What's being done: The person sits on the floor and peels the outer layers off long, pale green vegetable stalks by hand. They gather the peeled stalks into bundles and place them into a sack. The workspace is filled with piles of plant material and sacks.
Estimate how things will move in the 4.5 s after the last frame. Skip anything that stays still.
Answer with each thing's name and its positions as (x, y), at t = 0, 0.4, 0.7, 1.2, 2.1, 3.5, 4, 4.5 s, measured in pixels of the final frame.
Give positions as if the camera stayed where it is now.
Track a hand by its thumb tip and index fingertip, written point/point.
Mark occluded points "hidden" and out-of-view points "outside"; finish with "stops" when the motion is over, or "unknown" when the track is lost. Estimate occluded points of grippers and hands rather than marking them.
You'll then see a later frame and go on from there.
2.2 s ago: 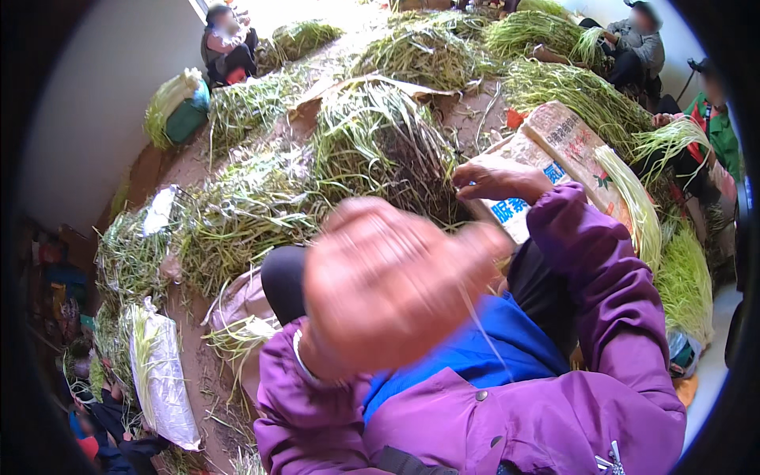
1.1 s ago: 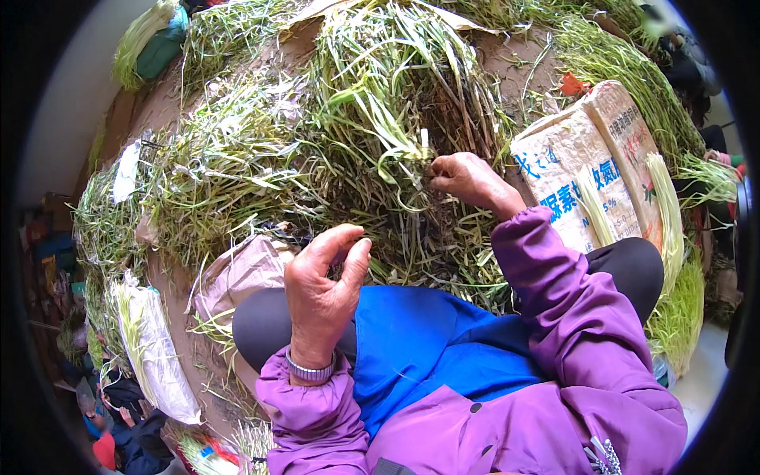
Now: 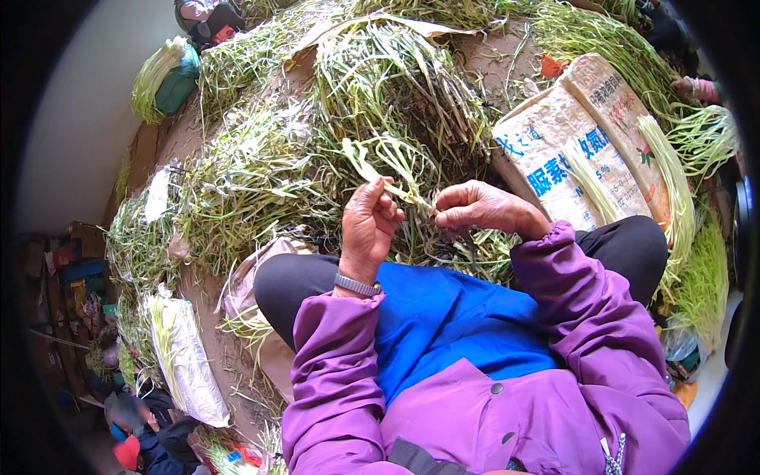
pale green stalk with thin leaves: (401, 190) (387, 185) (371, 178) (312, 192) (300, 187) (228, 266) (237, 323) (282, 311)
left hand: (372, 180)/(386, 178) (373, 182)/(378, 184) (311, 181)/(317, 179) (284, 187)/(295, 186) (270, 186)/(278, 184) (142, 305)/(151, 288) (242, 330)/(242, 333) (289, 327)/(285, 321)
right hand: (438, 219)/(430, 219) (424, 177)/(425, 186) (460, 175)/(462, 182) (463, 198)/(466, 190) (503, 240)/(506, 240) (385, 230)/(397, 221) (444, 237)/(448, 230) (454, 244)/(462, 237)

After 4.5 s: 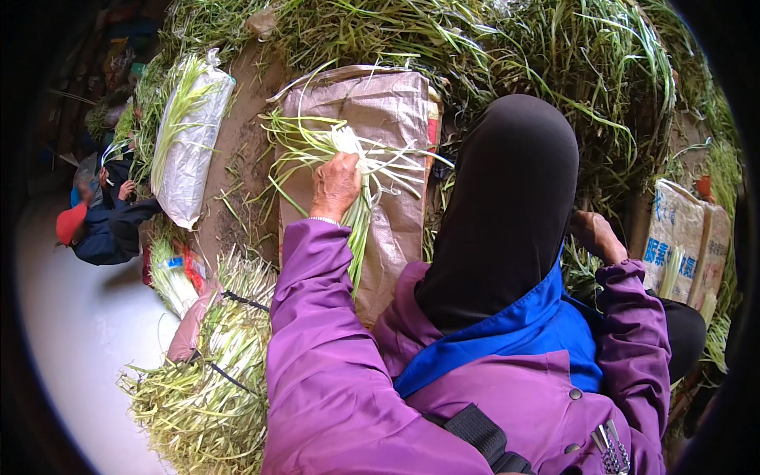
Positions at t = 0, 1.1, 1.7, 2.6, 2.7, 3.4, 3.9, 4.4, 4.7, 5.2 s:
left hand: (356, 170)/(357, 160) (440, 156)/(447, 155) (397, 193)/(392, 192) (411, 202)/(409, 204) (422, 203)/(422, 207) (370, 207)/(362, 214) (433, 245)/(431, 245) (386, 168)/(379, 159) (392, 150)/(392, 143) (390, 144)/(389, 139)
right hand: (572, 227)/(578, 227) (569, 234)/(573, 233) (567, 240)/(570, 241) (559, 241)/(558, 236) (558, 240)/(557, 235) (556, 235)/(555, 230) (555, 235)/(557, 231) (558, 239)/(562, 236) (588, 180)/(591, 177) (585, 155)/(592, 149)

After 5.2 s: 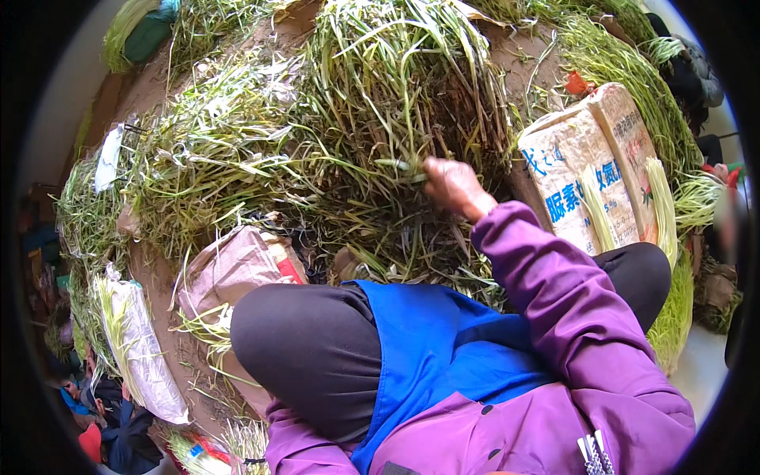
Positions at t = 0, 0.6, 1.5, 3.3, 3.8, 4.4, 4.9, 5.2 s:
wilted green leaf scrap: (404, 164) (425, 218) hidden hidden hidden hidden hidden hidden
pale stalk with yellowish leaves: hidden hidden (432, 186) (377, 196) (461, 200) (427, 229) (430, 236) (429, 243)
left hand: (268, 300)/(265, 295) (266, 291)/(266, 286) (331, 260)/(334, 242) (281, 212)/(295, 214) (406, 231)/(421, 231) (424, 231)/(426, 242) stops
right hand: (428, 186)/(432, 175) (450, 166)/(454, 159) (444, 284)/(442, 275) (546, 180)/(536, 181) (493, 226)/(488, 229) (455, 260)/(447, 262) (457, 230)/(453, 239) (456, 237)/(459, 239)

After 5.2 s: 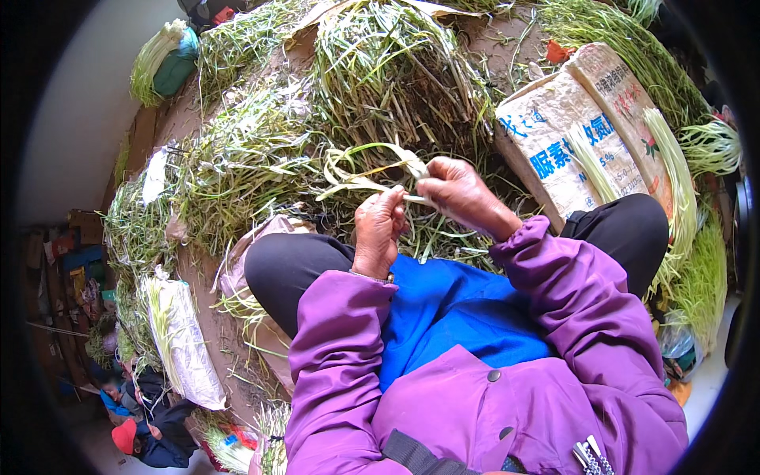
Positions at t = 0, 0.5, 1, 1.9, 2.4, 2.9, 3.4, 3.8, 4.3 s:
pale stalk with yellowish leaves: (398, 194) (375, 170) (328, 168) (339, 192) (350, 183) (366, 188) (351, 188) (364, 183) (329, 190)
thick pale stalk with forked leaves: hidden hidden hidden (408, 58) (404, 95) (388, 179) (391, 172) (406, 176) (370, 170)
left hand: (395, 186)/(394, 196) (313, 178)/(317, 184) (284, 182)/(293, 190) (342, 178)/(359, 172) (372, 175)/(381, 173) (382, 173)/(395, 182) (377, 169)/(384, 178) (399, 172)/(404, 185) (339, 167)/(345, 179)
right hand: (420, 186)/(425, 189) (489, 130)/(489, 133) (494, 180)/(503, 178) (420, 102)/(429, 99) (425, 150)/(429, 149) (437, 250)/(435, 239) (429, 227)/(429, 216) (421, 175)/(421, 173) (462, 125)/(449, 133)

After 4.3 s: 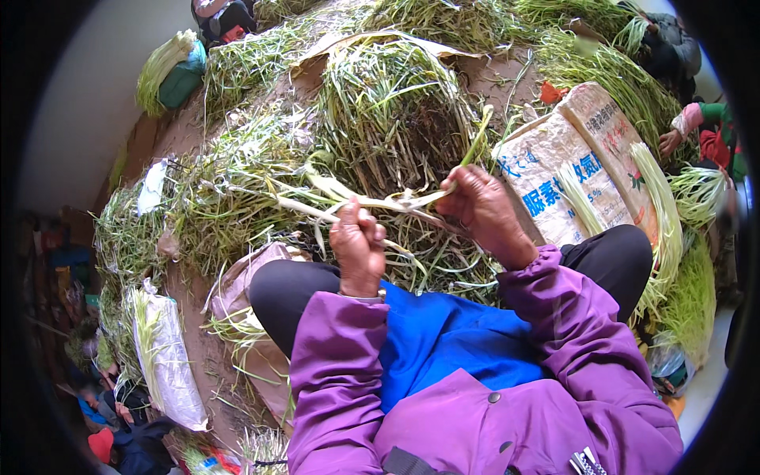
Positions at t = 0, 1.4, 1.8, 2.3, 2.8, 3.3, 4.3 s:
pale stalk with yellowish leaves: (338, 221) (325, 239) (334, 233) (362, 223) (373, 221) (379, 223) (315, 253)
thick pale stalk with forked leaves: (380, 204) (400, 182) (374, 174) (486, 149) (398, 199) (409, 208) (338, 233)
left hand: (350, 199)/(354, 211) (301, 208)/(314, 218) (288, 212)/(302, 220) (380, 203)/(393, 206) (397, 202)/(407, 199) (405, 214)/(417, 212) (333, 230)/(345, 224)
right hand: (467, 167)/(455, 174) (563, 131)/(556, 134) (525, 182)/(522, 179) (483, 146)/(473, 147) (422, 204)/(420, 199) (424, 203)/(420, 201) (392, 266)/(388, 259)

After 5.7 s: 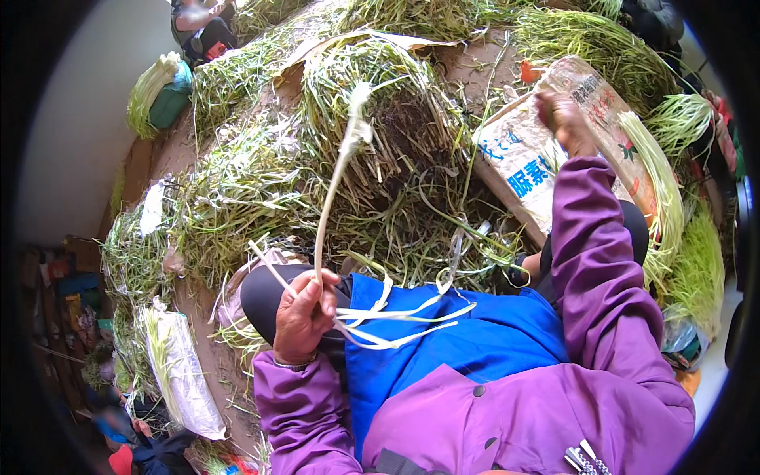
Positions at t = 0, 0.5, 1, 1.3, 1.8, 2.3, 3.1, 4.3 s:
pale stalk with yellowish leaves: (297, 297) (365, 245) (343, 202) (351, 206) (361, 215) (317, 233) (304, 220) (327, 225)
thick pale stalk with forked leaves: (322, 237) (403, 202) (364, 201) (373, 199) (387, 195) (317, 215) (311, 214) (335, 219)
left hand: (311, 279)/(335, 275) (387, 232)/(403, 233) (357, 178)/(381, 177) (368, 192)/(401, 196) (371, 200)/(408, 206) (303, 184)/(336, 172) (323, 204)/(349, 196) (352, 212)/(372, 207)
right hand: (540, 88)/(536, 90) (405, 153)/(396, 162) (380, 226)/(378, 213) (373, 180)/(364, 166) (475, 81)/(460, 85) (423, 194)/(425, 192) (428, 108)/(443, 97) (411, 179)/(406, 150)

